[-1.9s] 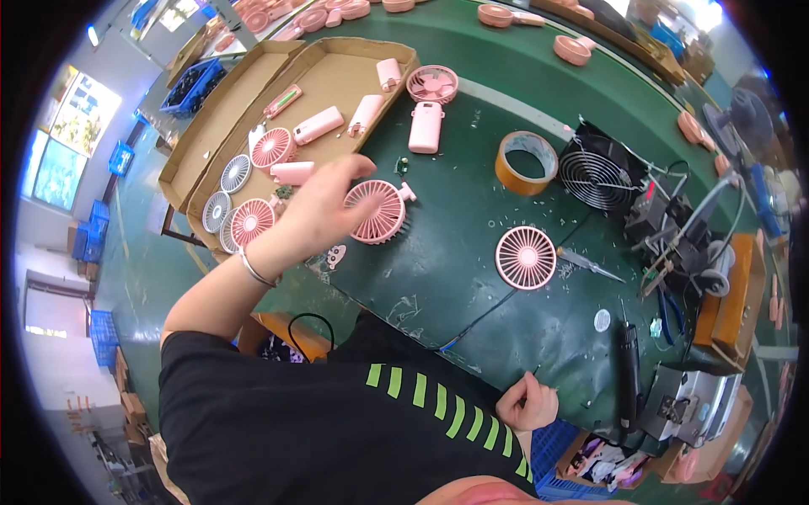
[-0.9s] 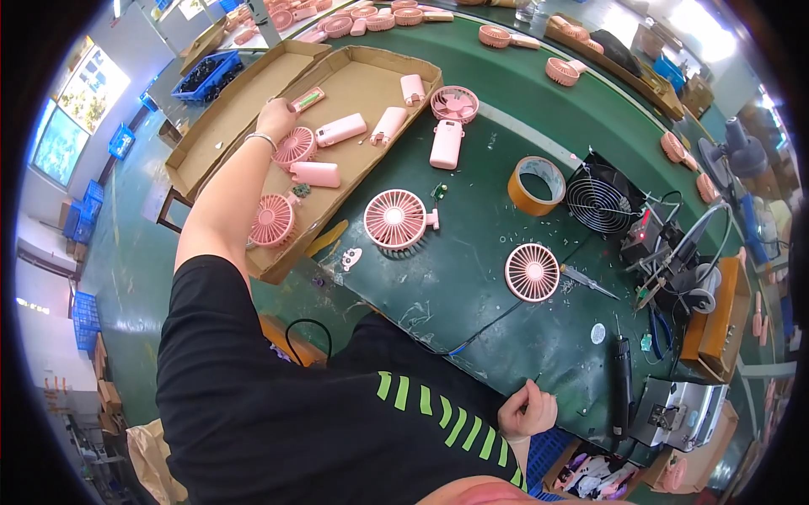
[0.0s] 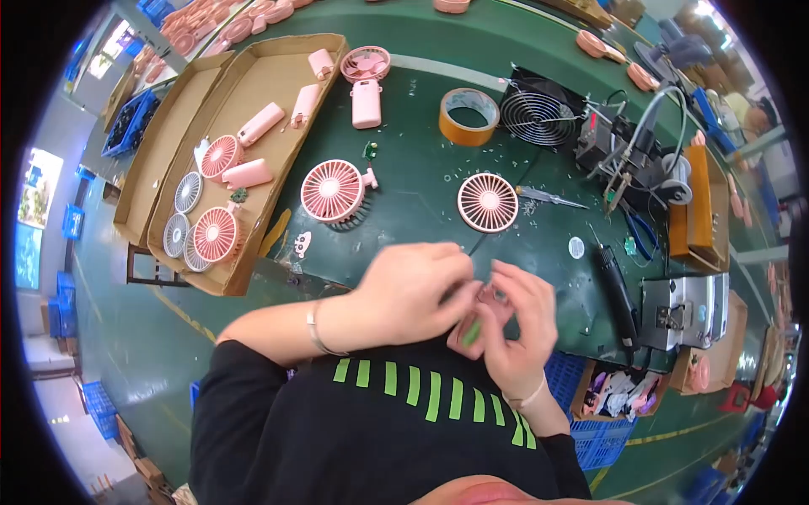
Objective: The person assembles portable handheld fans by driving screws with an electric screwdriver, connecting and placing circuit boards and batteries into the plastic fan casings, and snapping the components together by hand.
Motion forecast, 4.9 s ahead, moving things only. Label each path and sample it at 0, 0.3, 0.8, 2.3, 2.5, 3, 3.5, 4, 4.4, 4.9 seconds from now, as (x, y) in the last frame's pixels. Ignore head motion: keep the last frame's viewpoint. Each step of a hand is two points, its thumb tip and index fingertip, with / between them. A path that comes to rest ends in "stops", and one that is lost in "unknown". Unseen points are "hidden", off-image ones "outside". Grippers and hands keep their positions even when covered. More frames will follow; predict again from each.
pink fan head: (334, 192) (334, 192) (334, 192) (419, 258) (423, 261) (415, 240) (418, 251) (422, 251) (432, 279) (436, 271)
pink handle shell with green battery: (478, 324) (483, 289) (499, 277) (531, 294) (515, 284) (513, 282) (506, 299) (507, 291) (507, 301) (496, 298)
small green circuit board: (370, 150) (370, 150) (354, 143) (465, 249) (471, 254) (478, 262) (482, 278) (488, 285) (481, 302) (493, 297)
left hand: (466, 280)/(454, 279) (488, 288)/(481, 286) (364, 154)/(351, 140) (463, 263)/(479, 240) (467, 262)/(485, 243) (466, 269)/(485, 250) (469, 284)/(491, 266) (471, 291)/(500, 250) (466, 307)/(483, 238) (445, 309)/(475, 221)
right hand: (497, 305)/(504, 280) (486, 293)/(497, 278) (510, 274)/(512, 264) (499, 279)/(510, 273) (489, 278)/(503, 272) (494, 273)/(505, 269) (492, 283)/(503, 282) (487, 296)/(497, 267) (467, 319)/(489, 285) (485, 309)/(500, 286)

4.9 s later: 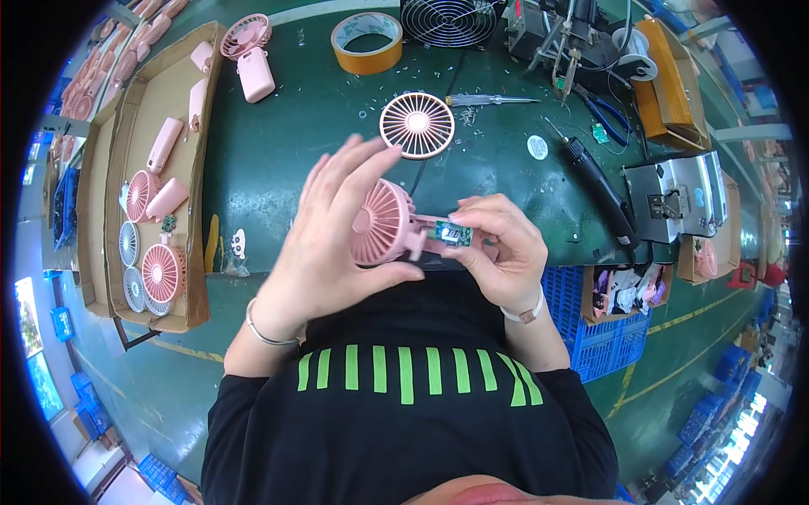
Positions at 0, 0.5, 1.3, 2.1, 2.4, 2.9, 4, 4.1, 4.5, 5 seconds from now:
pink fan head: (379, 223) (383, 227) (355, 235) (368, 219) (390, 221) (361, 216) (756, 235) (745, 222) (712, 252) hidden
pink handle shell with green battery: (453, 237) (473, 224) (477, 221) (475, 216) (455, 232) (458, 247) hidden hidden hidden hidden
small green circuit board: (453, 234) (486, 218) (487, 226) (488, 222) (453, 242) (432, 244) (777, 240) hidden hidden hidden
left hand: (402, 263)/(396, 154) (403, 274)/(319, 181) (401, 287)/(300, 189) (393, 271)/(335, 170) (401, 277)/(378, 185) (426, 265)/(418, 215) (336, 209)/(343, 175) (316, 208)/(318, 168) (168, 247)/(143, 227) (169, 261)/(140, 262)
right hand: (448, 249)/(456, 219) (472, 235)/(486, 203) (472, 244)/(491, 212) (471, 240)/(489, 204) (444, 259)/(450, 223) (441, 250)/(446, 214) (776, 246)/(776, 250) (757, 226)/(757, 229) (742, 243)/(745, 239) (554, 195)/(553, 187)

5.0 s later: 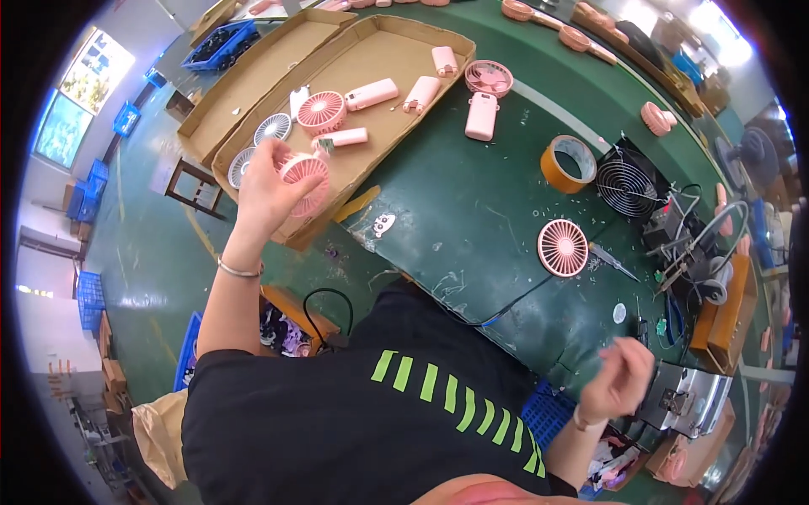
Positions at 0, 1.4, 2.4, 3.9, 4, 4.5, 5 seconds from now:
pink fan head: (302, 184) (478, 303) (493, 344) (585, 339) (593, 327) (603, 320) (601, 319)
pink handle shell with green battery: (343, 138) (541, 318) (535, 378) (623, 338) stops
small green circuit board: (325, 146) (543, 302) (481, 386) (623, 314) (630, 303) (637, 296) (635, 298)
left hand: (316, 178)/(289, 153) (495, 280)/(501, 273) (497, 385)/(494, 384) (623, 313)/(617, 314) (628, 299)/(624, 301) (636, 295)/(634, 293) (633, 291)/(632, 292)
right hand: (616, 349)/(621, 343) (552, 313)/(558, 294) (521, 402)/(526, 395) (634, 325)/(636, 316) (636, 314)/(640, 309) (646, 306)/(651, 303) (645, 306)/(649, 305)

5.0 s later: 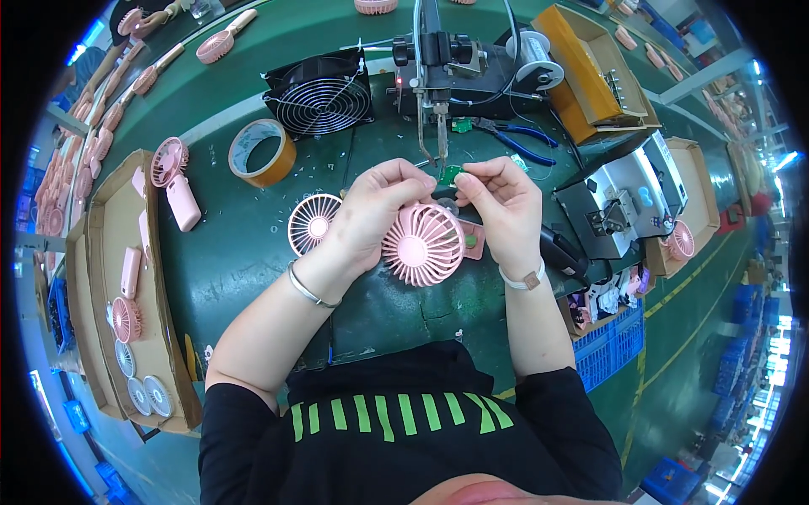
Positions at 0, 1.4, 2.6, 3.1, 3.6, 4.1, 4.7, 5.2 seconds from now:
small green circuit board: (450, 175) (465, 160) stops
strip of green circuit boards: hidden hidden (646, 58) (558, 141) (508, 141) (511, 158) (486, 168) (488, 167)
right hand: (460, 179)/(466, 171) (561, 122)/(567, 114) (650, 45)/(655, 46) (561, 130)/(570, 108) (507, 150)/(517, 118) (511, 151)/(509, 135) (496, 146)/(484, 153) (502, 145)/(488, 150)

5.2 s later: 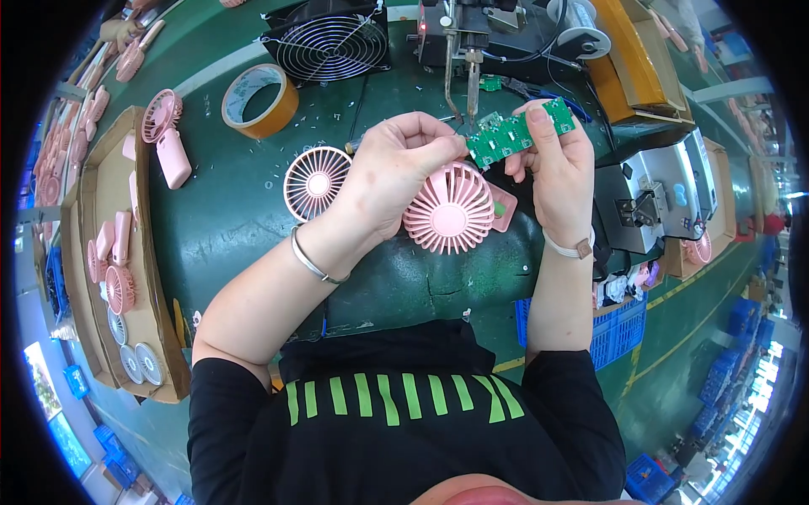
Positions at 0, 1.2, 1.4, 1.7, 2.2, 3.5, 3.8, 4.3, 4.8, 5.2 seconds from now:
pink fan head: (447, 208) (447, 198) (444, 199) (447, 207) (448, 206) (438, 206) (436, 206) (437, 206) (435, 215) (444, 256)
strip of green circuit boards: (520, 134) (525, 130) (522, 129) (514, 124) (508, 117) (514, 116) (514, 116) (515, 117) (510, 124) (531, 153)
left hand: (464, 143)/(458, 142) (463, 134)/(458, 131) (461, 135)/(457, 134) (457, 139)/(457, 140) (453, 134)/(456, 139) (459, 138)/(458, 136) (457, 139)/(455, 136) (457, 139)/(456, 136) (455, 144)/(453, 145) (484, 189)/(480, 191)
right hand: (538, 111)/(520, 114) (550, 111)/(528, 110) (544, 110)/(523, 109) (519, 117)/(517, 100) (498, 127)/(512, 92) (501, 128)/(517, 84) (498, 131)/(519, 87) (500, 130)/(522, 84) (496, 135)/(513, 92) (523, 172)/(533, 125)

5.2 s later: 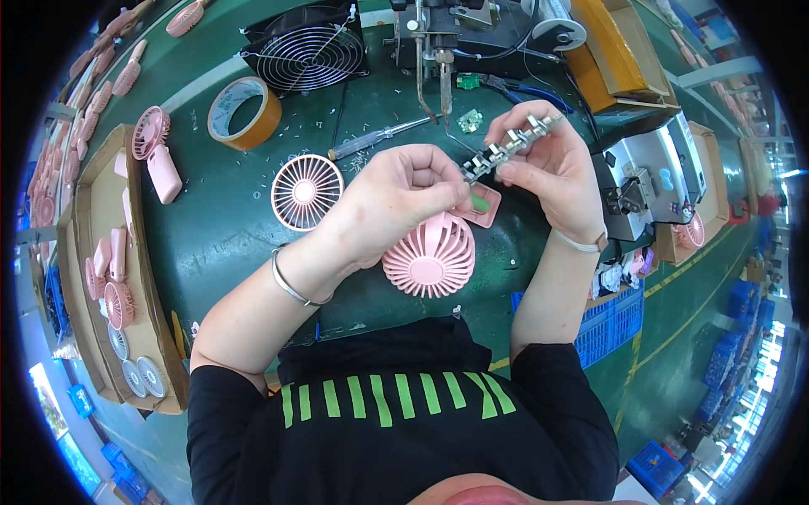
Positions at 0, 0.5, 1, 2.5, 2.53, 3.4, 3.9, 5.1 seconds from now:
pink fan head: (429, 255) (450, 267) (445, 316) (352, 298) (352, 297) (352, 306) (354, 308) (376, 308)
pink handle shell with green battery: (475, 203) (475, 203) (475, 203) (409, 240) (409, 240) (391, 246) (391, 246) (426, 278)
strip of green circuit boards: (508, 148) (529, 202) (559, 185) hidden hidden hidden hidden hidden
small green circuit board: hidden hidden (447, 197) (371, 235) (371, 235) (372, 250) (376, 251) (434, 262)
left hand: (464, 187)/(461, 188) (476, 199)/(484, 201) (446, 213)/(459, 221) (374, 245)/(384, 226) (374, 245)/(385, 227) (377, 260)/(385, 242) (382, 262)/(386, 251) (392, 313)/(409, 261)
right hand: (502, 167)/(509, 121) (511, 210)/(534, 174) (551, 203)/(549, 152) (406, 249)/(404, 243) (406, 250)/(404, 244) (407, 257)/(406, 259) (403, 261)/(402, 258) (435, 274)/(443, 252)

